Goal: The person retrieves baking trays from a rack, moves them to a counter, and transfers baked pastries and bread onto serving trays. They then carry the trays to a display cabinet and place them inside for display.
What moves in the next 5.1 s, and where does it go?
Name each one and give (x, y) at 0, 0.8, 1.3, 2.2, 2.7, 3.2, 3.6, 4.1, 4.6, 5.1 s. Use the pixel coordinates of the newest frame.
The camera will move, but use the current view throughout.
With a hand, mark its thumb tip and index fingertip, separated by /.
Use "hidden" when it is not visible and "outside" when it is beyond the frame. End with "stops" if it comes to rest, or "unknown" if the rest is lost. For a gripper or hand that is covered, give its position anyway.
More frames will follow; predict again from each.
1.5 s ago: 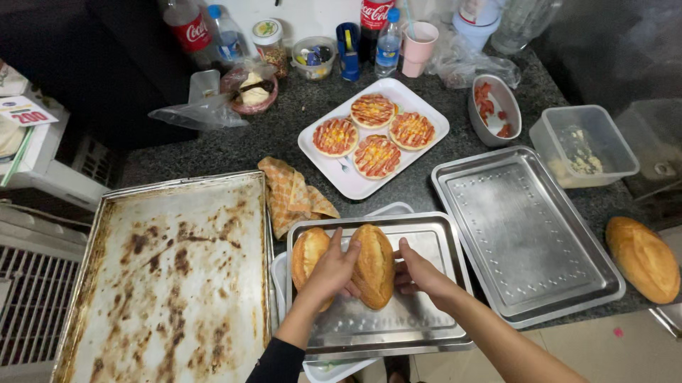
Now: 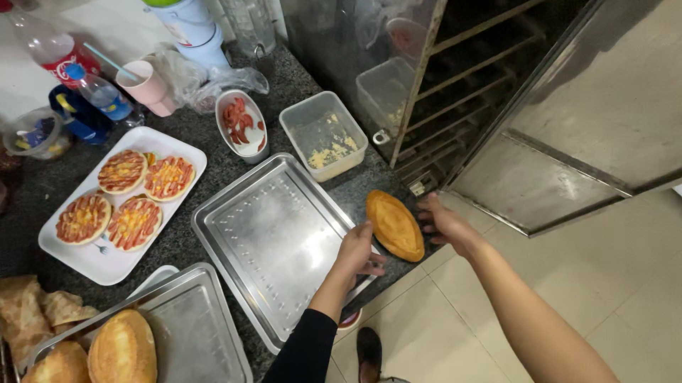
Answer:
steel serving tray: (155, 346) (155, 346) (155, 346) (157, 359) (157, 369) outside outside hidden hidden hidden
smooth golden bread loaf: (395, 226) (326, 234) (196, 323) (195, 319) (195, 322) outside outside hidden hidden hidden
pale crusty bread loaf: (123, 349) (123, 349) (123, 349) (145, 341) (146, 345) outside outside hidden hidden hidden
browned crusty bread loaf: (58, 367) (58, 367) (58, 367) (80, 377) outside outside outside hidden hidden hidden
left hand: (371, 223)/(372, 227) (290, 230)/(302, 231) (155, 319)/(159, 309) outside outside outside unknown
right hand: (431, 192)/(416, 204) (368, 193)/(350, 214) (215, 276)/(220, 297) (245, 289)/(256, 294) (248, 276)/(235, 296) (83, 372)/outside outside unknown

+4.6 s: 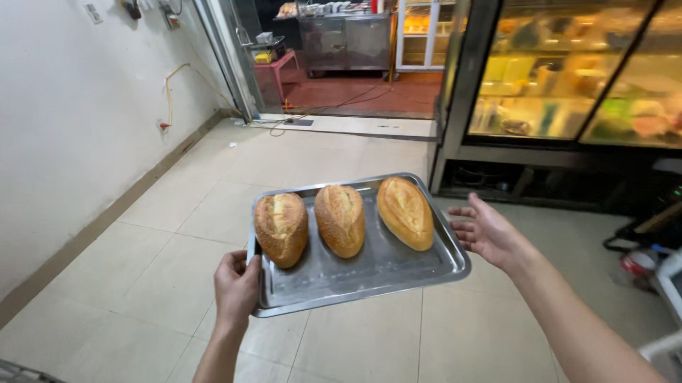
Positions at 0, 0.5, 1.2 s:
steel serving tray: (357, 245) (330, 131) (340, 61)
smooth golden bread loaf: (405, 213) (361, 106) (363, 43)
pale crusty bread loaf: (340, 220) (321, 116) (335, 50)
browned crusty bread loaf: (281, 228) (283, 116) (309, 47)
left hand: (259, 254)/(254, 252) (268, 128)/(265, 130) (299, 51)/(297, 53)
right hand: (472, 197)/(450, 215) (398, 96)/(387, 111) (386, 35)/(378, 45)

